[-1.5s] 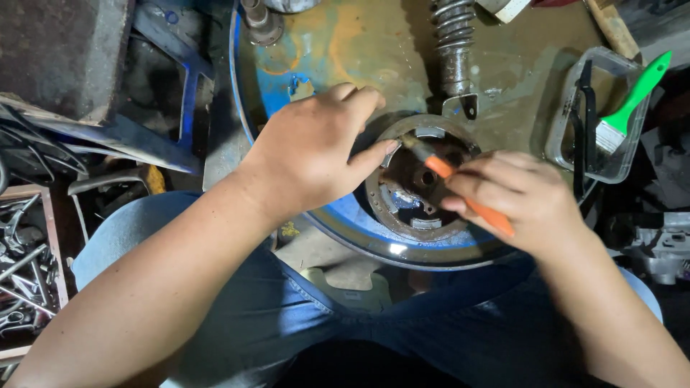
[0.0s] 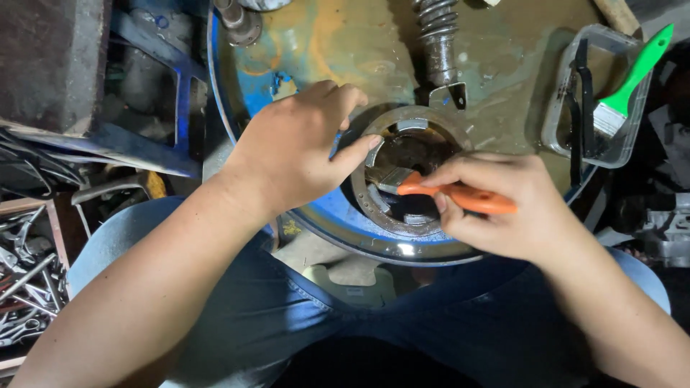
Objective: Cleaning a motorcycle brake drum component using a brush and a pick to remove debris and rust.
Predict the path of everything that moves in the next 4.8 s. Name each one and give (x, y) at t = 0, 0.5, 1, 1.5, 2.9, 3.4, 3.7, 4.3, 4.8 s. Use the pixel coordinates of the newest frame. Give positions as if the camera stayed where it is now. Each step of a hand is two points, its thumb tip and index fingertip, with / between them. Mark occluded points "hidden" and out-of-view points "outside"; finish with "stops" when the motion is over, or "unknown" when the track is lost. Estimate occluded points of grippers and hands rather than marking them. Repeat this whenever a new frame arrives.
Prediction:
orange-handled paintbrush: (444, 191) (446, 189) (484, 150) (465, 161) (459, 192) (464, 196) (488, 184) (511, 169) (478, 175)
right hand: (441, 198)/(428, 188) (446, 198)/(428, 197) (490, 144)/(481, 144) (452, 158)/(448, 150) (435, 184)/(431, 200) (450, 188)/(444, 198) (474, 171)/(473, 183) (506, 154)/(519, 179) (466, 175)/(479, 184)

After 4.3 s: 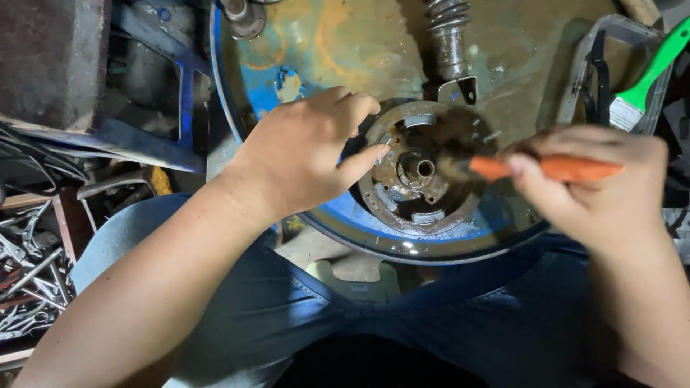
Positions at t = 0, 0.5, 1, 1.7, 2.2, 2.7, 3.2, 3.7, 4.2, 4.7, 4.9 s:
orange-handled paintbrush: (523, 168) (489, 175) (509, 144) (458, 212) (452, 213) (493, 157) (498, 159) (484, 171) (462, 198) (458, 183) (512, 152)
left hand: (382, 150)/(370, 113) (381, 152)/(369, 112) (380, 153)/(367, 117) (382, 156)/(367, 119) (382, 157)/(368, 125) (387, 165)/(375, 131) (393, 169)/(385, 136) (392, 170)/(384, 136) (395, 170)/(388, 138) (393, 169)/(383, 138) (392, 169)/(377, 142)
right hand: (519, 153)/(531, 178) (477, 174)/(489, 183) (504, 132)/(536, 165) (432, 214)/(446, 209) (415, 211)/(463, 213) (484, 144)/(509, 170) (491, 149)/(510, 168) (476, 167)/(484, 174) (427, 202)/(455, 186) (430, 184)/(453, 182) (502, 147)/(494, 145)

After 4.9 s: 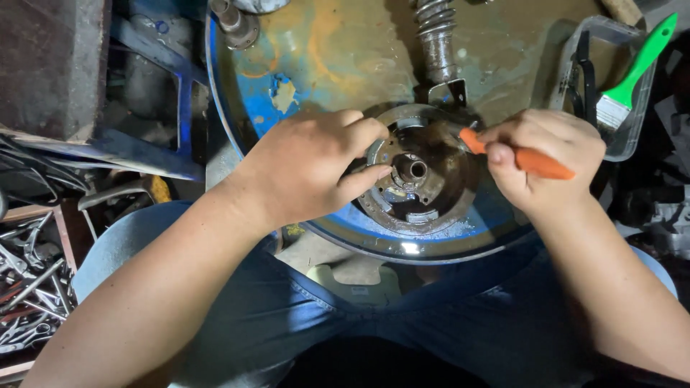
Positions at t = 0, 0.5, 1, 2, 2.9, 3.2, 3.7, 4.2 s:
orange-handled paintbrush: (502, 152) (472, 177) (477, 164) (497, 122) (500, 141) (502, 152) stops
left hand: (387, 171)/(372, 146) (386, 172)/(375, 142) (389, 173)/(379, 140) (389, 172)/(383, 135) (388, 173)/(377, 145) (387, 175)/(377, 143) stops
right hand: (492, 147)/(486, 146) (453, 175)/(457, 172) (469, 167)/(463, 165) (527, 72)/(487, 119) (494, 134)/(481, 132) (494, 152)/(482, 146) (490, 141)/(488, 154) (492, 140)/(490, 153)

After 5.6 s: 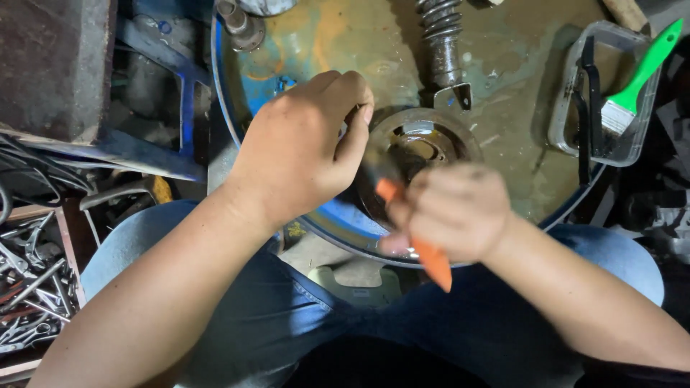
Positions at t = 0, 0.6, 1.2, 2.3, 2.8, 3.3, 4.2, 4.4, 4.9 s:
orange-handled paintbrush: (410, 223) (489, 166) (482, 196) (421, 238) (428, 209) (502, 154) (558, 174) (525, 208) (541, 180)
left hand: (359, 113)/(358, 117) (369, 122)/(362, 119) (374, 129)/(363, 124) (346, 76)/(341, 78) (360, 69)/(369, 68) (398, 87)/(390, 75) (400, 132)/(388, 115) (412, 138)/(383, 119) (419, 136)/(394, 108)
right hand: (380, 250)/(395, 217) (487, 149)/(473, 158) (465, 198)/(463, 201) (407, 285)/(399, 240) (408, 234)/(411, 210) (492, 148)/(488, 147) (564, 152)/(546, 172) (518, 198)/(498, 203) (548, 160)/(525, 174)

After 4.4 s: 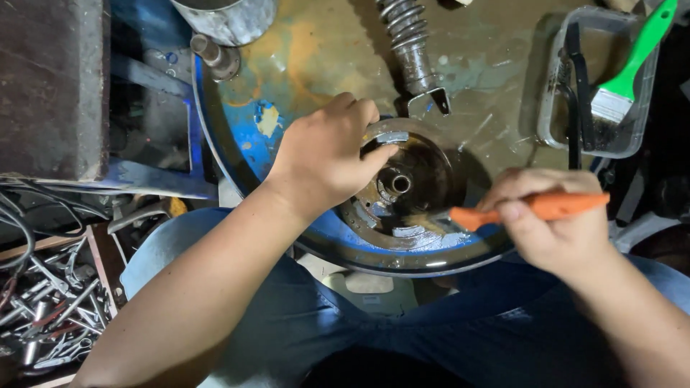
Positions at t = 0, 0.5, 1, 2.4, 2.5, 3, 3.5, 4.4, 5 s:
orange-handled paintbrush: (509, 212) (527, 181) (547, 169) (456, 238) (481, 203) (488, 191) (490, 186) (395, 217) (401, 186)
left hand: (394, 148)/(365, 130) (404, 143)/(376, 119) (407, 141)/(374, 126) (373, 108)/(372, 105) (373, 108)/(376, 105) (378, 118)/(378, 113) (379, 120)/(379, 112) (366, 119)/(365, 117) (362, 121)/(361, 116)
right hand: (499, 204)/(484, 207) (530, 161)/(512, 176) (550, 148)/(529, 161) (435, 263)/(438, 234) (469, 206)/(463, 202) (475, 183)/(477, 190) (477, 178)/(476, 186) (366, 246)/(388, 220) (379, 202)/(383, 202)

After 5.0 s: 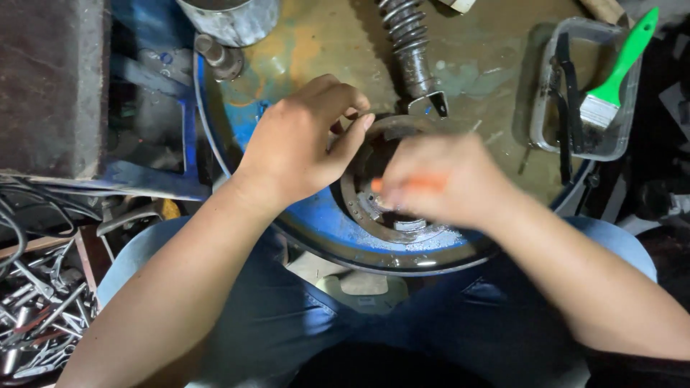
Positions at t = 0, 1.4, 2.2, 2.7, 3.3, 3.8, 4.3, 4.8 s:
orange-handled paintbrush: (401, 184) (403, 196) (435, 181) (431, 161) (429, 177) (417, 183) (432, 163) (432, 181)
right hand: (381, 199)/(384, 200) (381, 224)/(390, 203) (413, 189)/(411, 189) (404, 161)/(419, 170) (401, 184)/(412, 184) (388, 201)/(415, 185) (407, 162)/(420, 173) (409, 191)/(414, 187)

